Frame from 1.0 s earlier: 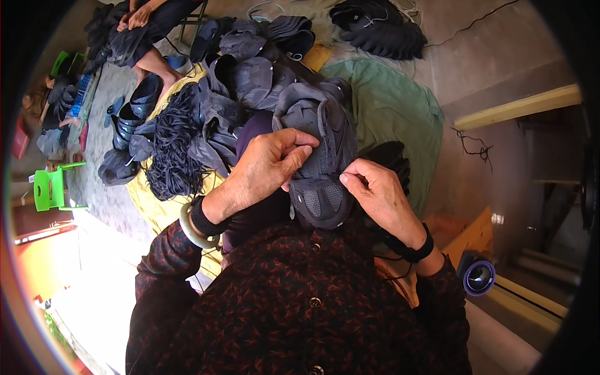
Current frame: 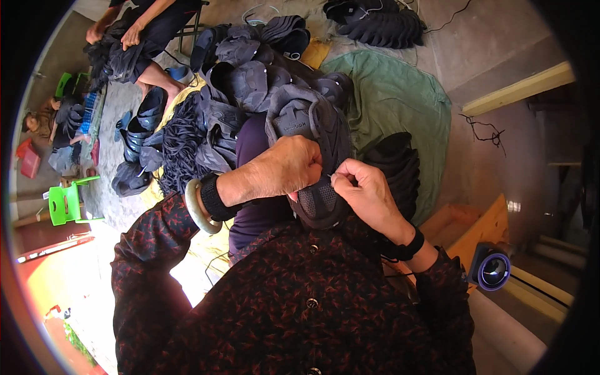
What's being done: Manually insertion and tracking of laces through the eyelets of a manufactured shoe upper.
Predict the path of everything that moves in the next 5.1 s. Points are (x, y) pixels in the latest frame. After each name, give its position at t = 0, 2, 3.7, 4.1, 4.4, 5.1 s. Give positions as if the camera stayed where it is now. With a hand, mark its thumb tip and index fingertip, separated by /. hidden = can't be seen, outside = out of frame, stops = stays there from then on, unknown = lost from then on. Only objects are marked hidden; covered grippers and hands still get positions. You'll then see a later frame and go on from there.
dark grey shoe upper: (317, 155) (287, 159) (311, 154) (313, 155) (308, 154) (306, 152)
dark grey flat shoelace: (328, 177) (293, 175) (318, 174) (316, 177) (305, 177) (285, 170)
left hand: (317, 172)/(315, 174) (251, 193)/(255, 190) (288, 172)/(282, 172) (280, 170)/(274, 168) (224, 163)/(219, 166) (146, 133)/(148, 145)
right hand: (333, 181)/(340, 184) (336, 172)/(339, 171) (362, 163)/(356, 156) (369, 152)/(356, 146) (349, 160)/(343, 158) (331, 180)/(333, 170)

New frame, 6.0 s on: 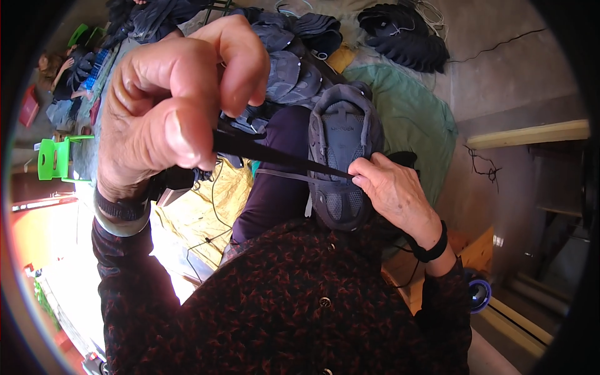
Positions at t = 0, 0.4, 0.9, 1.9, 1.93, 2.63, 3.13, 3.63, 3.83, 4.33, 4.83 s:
dark grey shoe upper: (343, 157) (344, 154) (344, 155) (322, 150) stops
dark grey flat shoelace: (305, 166) (314, 153) (337, 167) (290, 146) (290, 146) (316, 176) (309, 175) (330, 173) (328, 175) (328, 167) (330, 163)
left hand: (182, 177)/(177, 143) (209, 86)/(206, 92) (313, 179)/(312, 165) (274, 226)/(266, 217) (275, 226)/(267, 217) (221, 201)/(220, 194) (248, 184)/(257, 173) (321, 176)/(322, 177) (314, 170)/(313, 165) (320, 183)/(318, 178) (329, 189)/(325, 189)
right hand: (358, 178)/(360, 174) (354, 174)/(357, 166) (361, 169)/(363, 163) (279, 196)/(262, 182) (277, 199)/(262, 185) (406, 152)/(407, 155) (352, 169)/(349, 167) (343, 175)/(343, 169) (347, 180)/(346, 176) stops

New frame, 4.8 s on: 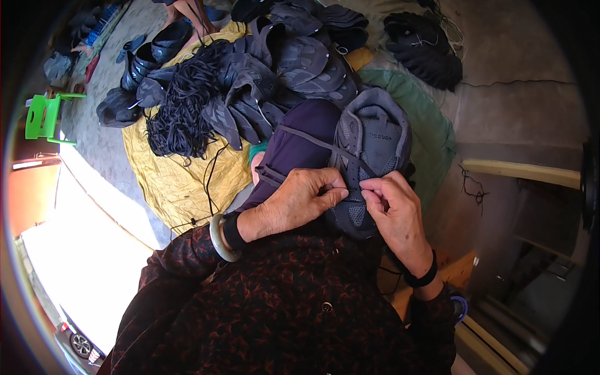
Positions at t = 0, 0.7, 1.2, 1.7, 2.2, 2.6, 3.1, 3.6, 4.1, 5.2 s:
dark grey flat shoelace: (352, 169) (351, 169) (352, 170) (356, 184) (351, 187) (349, 187) (349, 190) (377, 183) (374, 181) (378, 193)
left hand: (345, 194)/(339, 194) (346, 196)/(336, 199) (351, 193)/(343, 200) (346, 190)/(354, 177) (341, 193)/(344, 177) (338, 195)/(344, 179) (343, 192)/(344, 180) (346, 195)/(351, 179) (335, 197)/(337, 183) (335, 209)/(338, 200)
right hand: (367, 194)/(369, 186) (364, 192)/(363, 185) (362, 191)/(360, 185) (364, 190)/(364, 183) (359, 187)/(361, 182) (358, 185)/(359, 181) (359, 184)/(364, 184) (521, 151)/(517, 148) (509, 144)/(504, 130) (576, 171)/(573, 165)

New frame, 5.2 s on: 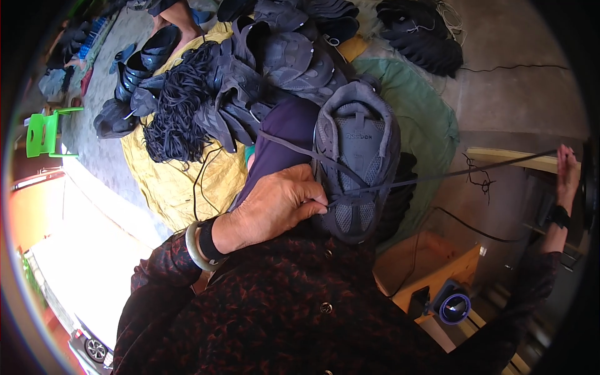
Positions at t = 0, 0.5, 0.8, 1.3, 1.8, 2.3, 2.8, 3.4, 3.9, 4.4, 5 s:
dark grey flat shoelace: (366, 188) (364, 186) (362, 185) (359, 182) (340, 184) (345, 184) (362, 186) (365, 183) (365, 182) (363, 181) (355, 184)
left hand: (320, 214)/(322, 205) (330, 210)/(331, 182) (328, 207)/(332, 182) (310, 172)/(306, 155) (268, 183)/(262, 185) (309, 160)/(309, 158) (361, 167)/(359, 166) (354, 183)/(366, 177) (353, 177)/(361, 173) (352, 181)/(362, 175) (337, 182)/(352, 180)

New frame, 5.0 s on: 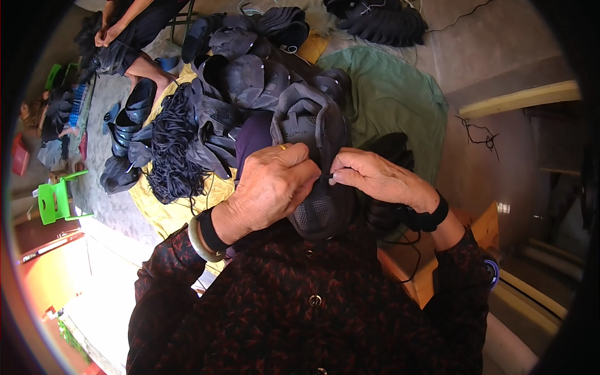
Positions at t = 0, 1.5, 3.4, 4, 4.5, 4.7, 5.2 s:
dark grey flat shoelace: (325, 178) (315, 176) (311, 177) (294, 175) (291, 174) (291, 172) (304, 174)
left hand: (306, 180)/(315, 175) (286, 173)/(275, 164) (256, 170)/(257, 175) (162, 173)/(164, 180) (157, 166)/(159, 173) (166, 156)/(171, 164) (251, 178)/(253, 169)
right hand: (335, 177)/(337, 178) (361, 182)/(360, 173) (363, 152)/(347, 148) (342, 174)/(332, 163) (349, 168)/(335, 161) (351, 170)/(340, 161) (354, 167)/(349, 161)

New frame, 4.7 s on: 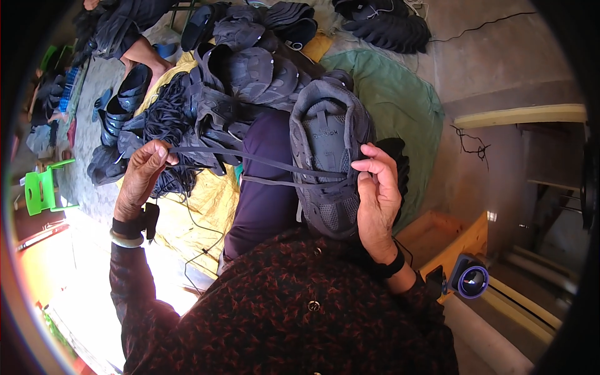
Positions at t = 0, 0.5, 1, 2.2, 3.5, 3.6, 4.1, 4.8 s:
dark grey flat shoelace: (303, 175) (314, 178) (310, 178) (299, 182) (316, 180) (314, 180) (317, 184) (316, 185)
left hand: (163, 150)/(168, 159) (258, 179)/(259, 169) (259, 196)/(255, 199) (217, 225)/(215, 221) (304, 189)/(300, 184) (299, 187)/(296, 185) (308, 189)/(305, 190) (314, 192)/(302, 197)
right hand: (363, 176)/(354, 167) (367, 174)/(364, 168) (351, 172)/(343, 166) (371, 141)/(372, 141) (332, 181)/(333, 174) stops

